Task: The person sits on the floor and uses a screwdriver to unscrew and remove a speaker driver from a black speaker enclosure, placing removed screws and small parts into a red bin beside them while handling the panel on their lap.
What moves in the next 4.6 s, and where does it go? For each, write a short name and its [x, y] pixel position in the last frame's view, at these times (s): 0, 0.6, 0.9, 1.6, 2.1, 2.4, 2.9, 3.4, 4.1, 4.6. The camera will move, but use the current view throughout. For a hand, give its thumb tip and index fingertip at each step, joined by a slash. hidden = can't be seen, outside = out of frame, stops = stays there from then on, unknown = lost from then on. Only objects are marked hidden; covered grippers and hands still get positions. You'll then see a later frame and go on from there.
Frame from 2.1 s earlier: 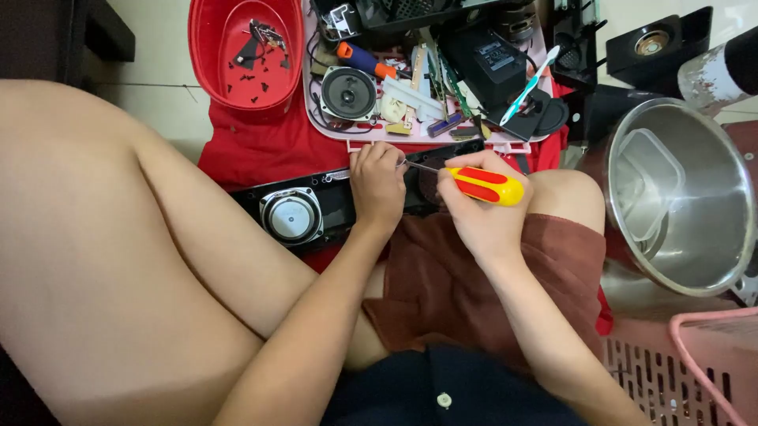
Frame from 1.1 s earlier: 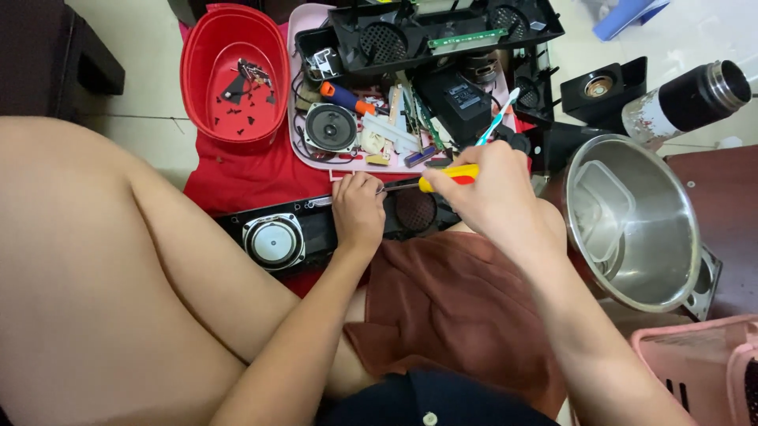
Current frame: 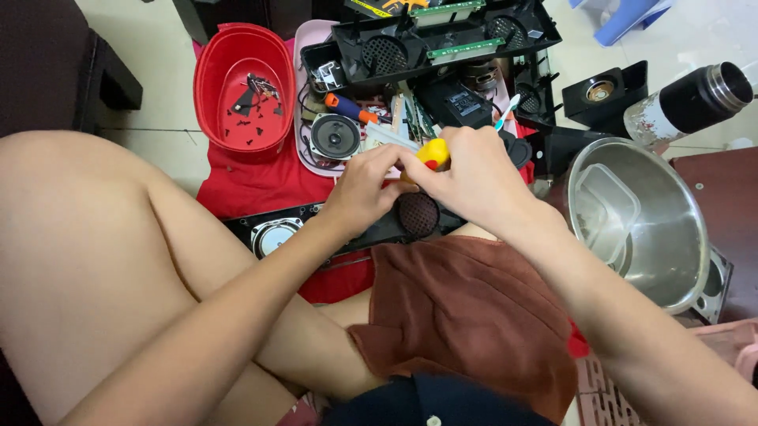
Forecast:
yellow and red screwdriver: [430, 157] [425, 174] [430, 165] [423, 175] [431, 168] [433, 165] [437, 181] [429, 175] [436, 173] [419, 176]
left hand: [416, 186]/[409, 174] [419, 185]/[413, 184] [431, 184]/[413, 170] [422, 191]/[423, 179] [434, 185]/[418, 173] [430, 185]/[416, 172] [429, 195]/[418, 176] [434, 190]/[416, 173] [432, 188]/[413, 176] [429, 189]/[413, 178]
right hand: [402, 161]/[436, 164] [462, 175]/[417, 170] [414, 171]/[440, 160] [436, 189]/[412, 179] [408, 181]/[443, 162] [419, 171]/[441, 156] [451, 187]/[425, 176] [423, 191]/[427, 167] [422, 183]/[443, 167] [440, 182]/[415, 170]

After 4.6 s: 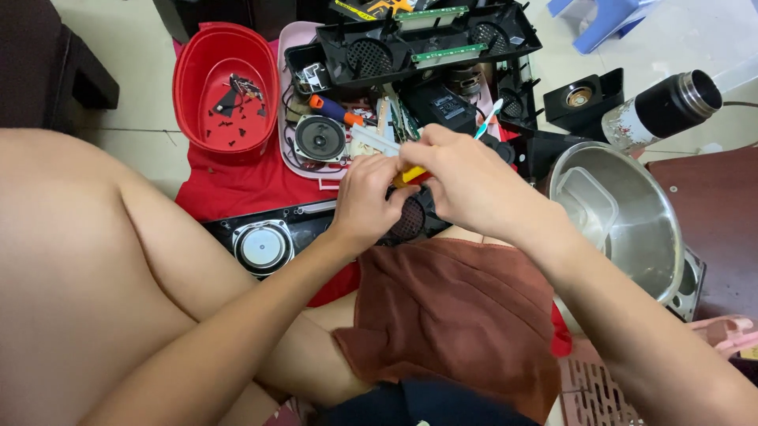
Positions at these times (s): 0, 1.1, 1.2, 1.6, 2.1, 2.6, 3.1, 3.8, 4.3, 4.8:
yellow and red screwdriver: [411, 175] [418, 171] [420, 175] [416, 173] [422, 174] [415, 168] [426, 161] [420, 164] [453, 170] [483, 206]
left hand: [420, 189]/[404, 178] [423, 188]/[411, 173] [419, 187]/[410, 176] [424, 186]/[412, 171] [425, 188]/[412, 172] [422, 188]/[407, 174] [423, 184]/[409, 169] [423, 184]/[408, 172] [375, 206]/[368, 180] [378, 195]/[378, 186]
right hand: [432, 181]/[407, 170] [429, 181]/[414, 165] [424, 188]/[413, 177] [431, 182]/[422, 180] [433, 185]/[412, 159] [423, 189]/[421, 159] [418, 152]/[435, 141] [412, 177]/[411, 156] [429, 180]/[439, 159] [451, 197]/[455, 188]

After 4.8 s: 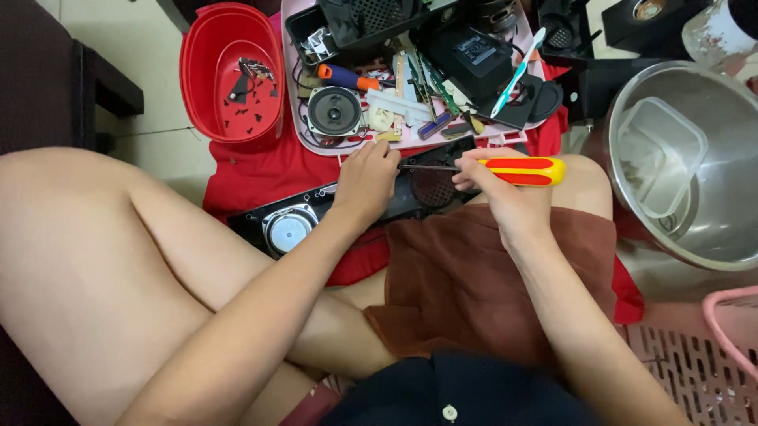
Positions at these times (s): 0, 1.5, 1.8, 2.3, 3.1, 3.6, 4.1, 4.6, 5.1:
yellow and red screwdriver: [500, 170] [519, 187] [476, 187] [376, 216] [346, 191] [328, 183] [325, 202] [322, 167] [319, 167]
black speaker panel with silver driver: [343, 204] [343, 204] [345, 208] [354, 217] [346, 219] [343, 222] [344, 224] [350, 219] [338, 222]
left hand: [393, 170]/[392, 160] [355, 185]/[354, 173] [397, 197]/[380, 159] [393, 192]/[390, 159] [346, 191]/[356, 167] [366, 180]/[360, 155] [369, 203]/[359, 181] [382, 206]/[373, 186] [405, 202]/[396, 179]
right hand: [461, 165]/[466, 153] [497, 167]/[491, 164] [431, 178]/[437, 164] [340, 215]/[337, 203] [318, 196]/[317, 184] [296, 196]/[331, 173] [317, 226]/[314, 207] [310, 177]/[334, 163] [305, 206]/[306, 204]

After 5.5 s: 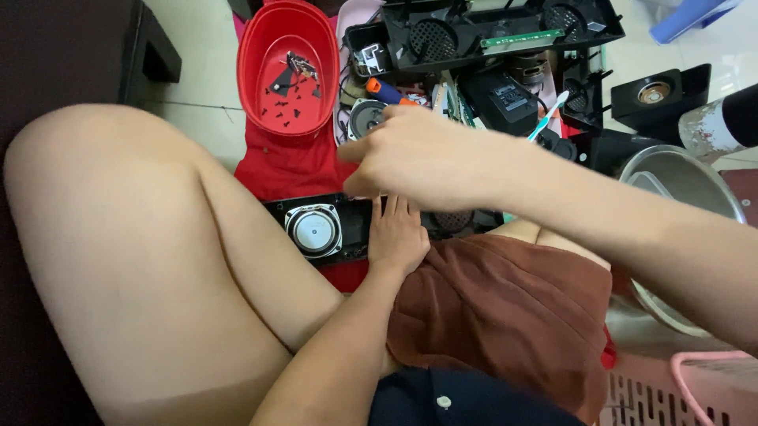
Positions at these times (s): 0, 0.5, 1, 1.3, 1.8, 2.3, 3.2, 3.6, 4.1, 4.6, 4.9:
yellow and red screwdriver: [385, 175] [384, 175] [364, 200] [368, 193] [353, 167] [356, 175] [347, 176] [351, 170] [346, 171] [369, 179] [358, 189]
black speaker panel with silver driver: [359, 222] [369, 245] stops
left hand: [418, 227]/[412, 201] [385, 256]/[375, 227] [365, 218]/[353, 140] [376, 207]/[363, 159] [350, 193]/[339, 174] [350, 198]/[333, 148] [348, 194]/[338, 151] [355, 189]/[344, 166] [344, 197]/[331, 136] [362, 194]/[338, 151] [362, 195]/[347, 164]
right hand: [384, 199]/[393, 190] [352, 175]/[388, 166] [372, 220]/[356, 203] [367, 215]/[352, 191] [336, 178]/[377, 172] [354, 196]/[358, 168] [365, 208]/[333, 163] [340, 179]/[380, 174] [349, 200]/[352, 161] [352, 193]/[381, 170] [363, 202]/[357, 174]

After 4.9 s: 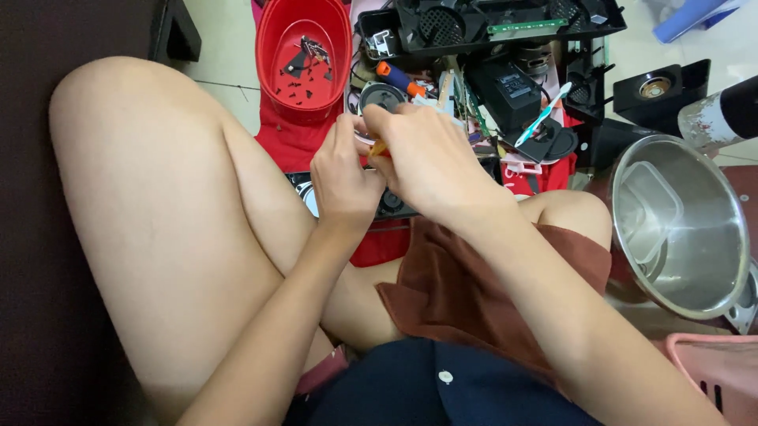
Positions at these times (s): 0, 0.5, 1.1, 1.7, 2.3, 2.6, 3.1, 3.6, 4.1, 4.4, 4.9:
yellow and red screwdriver: [378, 149] [392, 129] [390, 141] [388, 143] [397, 138] [395, 148] [405, 145] [431, 172] [481, 192] [512, 202] [534, 244]
left hand: [379, 163]/[367, 129] [387, 154]/[369, 120] [392, 163]/[379, 128] [385, 160]/[384, 126] [391, 162]/[383, 124] [395, 164]/[390, 132] [375, 186]/[357, 154] [338, 167]/[341, 157] [354, 174]/[352, 158] [394, 180]/[396, 176] [352, 93]/[345, 87]
right hand: [382, 162]/[379, 134] [366, 134]/[393, 121] [383, 156]/[399, 125] [399, 157]/[388, 137] [385, 158]/[399, 128] [412, 158]/[398, 147] [400, 157]/[403, 133] [390, 170]/[396, 164] [439, 179]/[443, 172] [470, 184]/[473, 179] [497, 220]/[496, 218]

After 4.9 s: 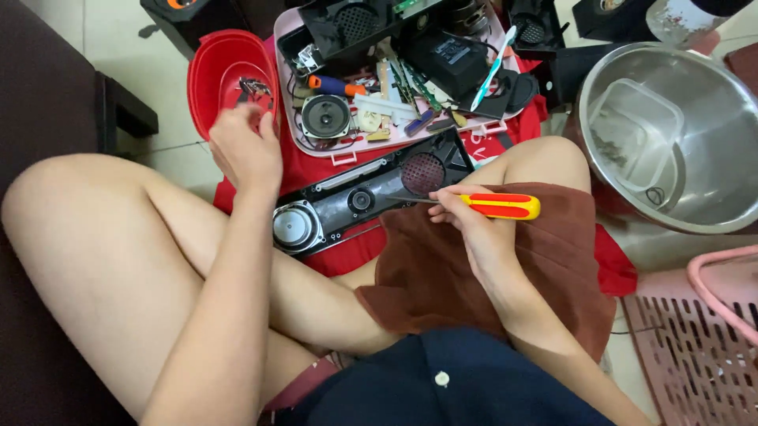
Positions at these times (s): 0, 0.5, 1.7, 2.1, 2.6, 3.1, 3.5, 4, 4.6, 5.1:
yellow and red screwdriver: [483, 205] [476, 207] [444, 187] [440, 190] [444, 189] [438, 189] [510, 196] [551, 233] [551, 229] [546, 225]
black speaker panel with silver driver: [361, 199] [361, 199] [361, 199] [361, 199] [361, 199] [361, 199] [355, 200] [360, 202] [365, 178] [415, 144]
translucent plastic strip: [353, 174] [372, 170] [340, 157] [368, 170] [390, 90] [434, 86] stops
left hand: [272, 119]/[263, 117] [371, 187]/[361, 175] [340, 154]/[333, 151] [364, 172]/[350, 184] [385, 114]/[368, 105] [350, 192]/[346, 181] [358, 247]/[326, 180] [346, 238]/[330, 173] [351, 210]/[338, 155] [430, 177]/[397, 115]
right hand: [438, 193]/[440, 190] [443, 189]/[440, 189] [419, 182]/[423, 173] [417, 185]/[420, 175] [422, 184]/[427, 176] [418, 184]/[421, 179] [483, 182]/[480, 172] [517, 205]/[519, 199] [513, 206]/[516, 200] [511, 200]/[513, 196]

